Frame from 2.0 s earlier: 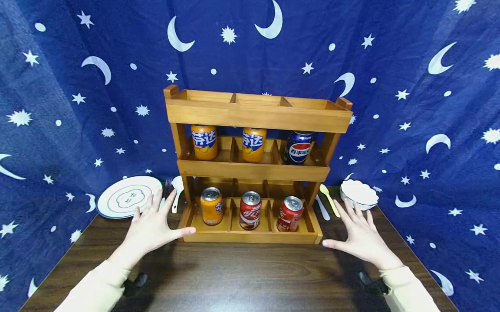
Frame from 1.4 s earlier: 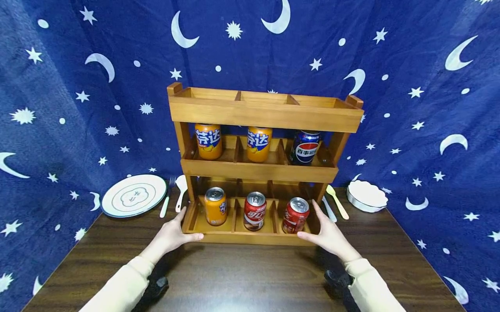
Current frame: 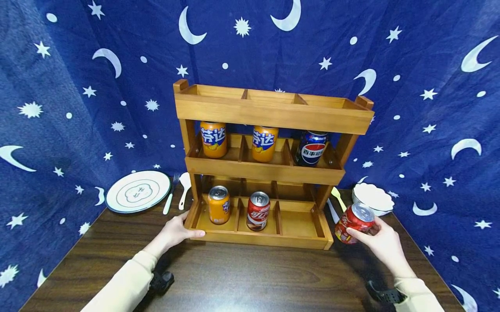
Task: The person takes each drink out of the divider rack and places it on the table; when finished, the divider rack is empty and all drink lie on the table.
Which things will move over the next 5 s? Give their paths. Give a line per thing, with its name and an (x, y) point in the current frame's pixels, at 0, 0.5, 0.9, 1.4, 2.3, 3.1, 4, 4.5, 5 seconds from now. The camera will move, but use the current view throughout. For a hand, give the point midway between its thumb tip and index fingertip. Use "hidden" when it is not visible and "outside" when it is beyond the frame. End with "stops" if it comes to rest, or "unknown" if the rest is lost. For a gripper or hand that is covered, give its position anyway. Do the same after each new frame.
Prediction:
red cola can with picture label: (355, 224) (354, 234) stops
red Coca-Cola can with white stripe: (258, 211) (258, 211) (258, 211) (258, 211) (258, 211) (286, 211) (387, 253) (387, 243) (385, 239)
right hand: (356, 227) (356, 235) (360, 230) (323, 207) (254, 211) (287, 210) (391, 254) (393, 245) (392, 241)

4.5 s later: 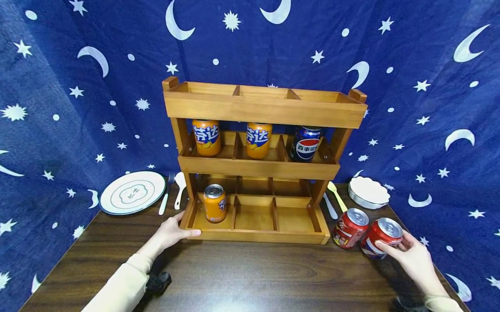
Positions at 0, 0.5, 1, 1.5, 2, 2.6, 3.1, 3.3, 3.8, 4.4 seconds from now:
orange Fanta can: (215, 204) (215, 204) (215, 204) (215, 204) (215, 204) (215, 203) (215, 204) (216, 204) (232, 201) (309, 227)
right hand: (389, 239) (388, 234) (400, 228) (355, 213) (257, 206) (210, 204) (207, 206) (209, 205) (230, 201) (312, 226)

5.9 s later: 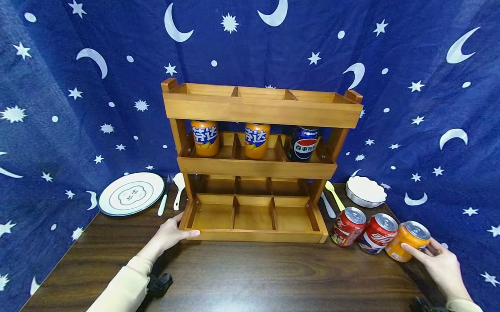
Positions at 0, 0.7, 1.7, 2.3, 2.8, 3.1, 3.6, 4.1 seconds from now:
dark blue Pepsi can: (304, 143) (304, 143) (304, 143) (303, 145) (312, 144) (329, 146) (359, 170) (359, 227)
right hand: (421, 244) (427, 233) (317, 138) (302, 129) (312, 137) (335, 141) (368, 168) (367, 224)

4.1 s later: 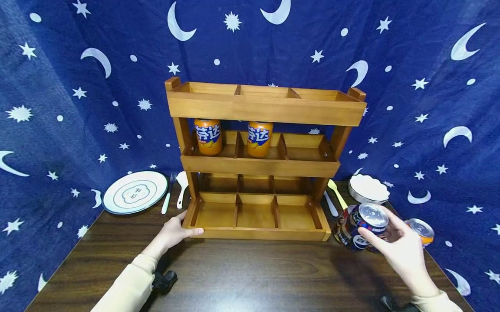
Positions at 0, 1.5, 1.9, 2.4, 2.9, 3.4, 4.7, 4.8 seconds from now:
dark blue Pepsi can: (362, 225) (361, 256) stops
orange Fanta can: (259, 140) (259, 140) (259, 140) (259, 140) (258, 140) (258, 140) (351, 182) (366, 190)
right hand: (370, 222) (373, 247) (365, 206) (300, 145) (255, 125) (254, 129) (362, 175) (377, 183)

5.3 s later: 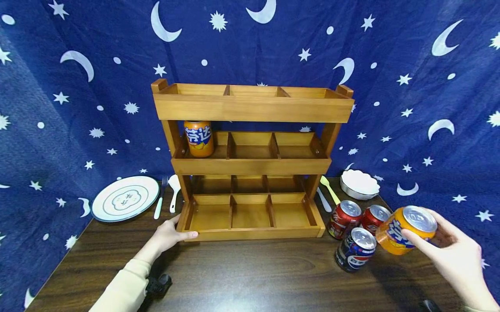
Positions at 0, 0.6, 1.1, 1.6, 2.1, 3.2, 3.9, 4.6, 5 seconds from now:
orange Fanta can: (405, 231) (389, 256) (390, 257) (393, 262) stops
orange Fanta can: (199, 139) (199, 139) (199, 139) (199, 139) (199, 139) (199, 139) (199, 140) (210, 139) (229, 140)
right hand: (414, 224) (397, 249) (397, 250) (399, 249) (382, 216) (209, 126) (190, 124) (204, 134) (230, 137)

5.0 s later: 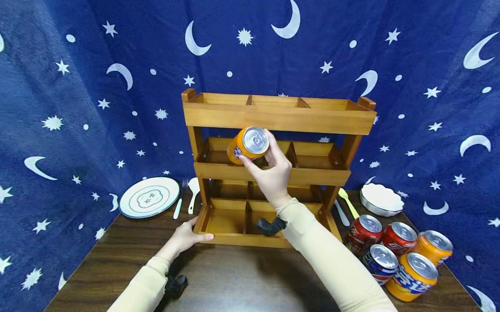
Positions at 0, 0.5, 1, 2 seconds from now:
orange Fanta can: (248, 146) (312, 173) (399, 211) (470, 278)
right hand: (250, 143) (319, 168) (414, 209) (484, 275)

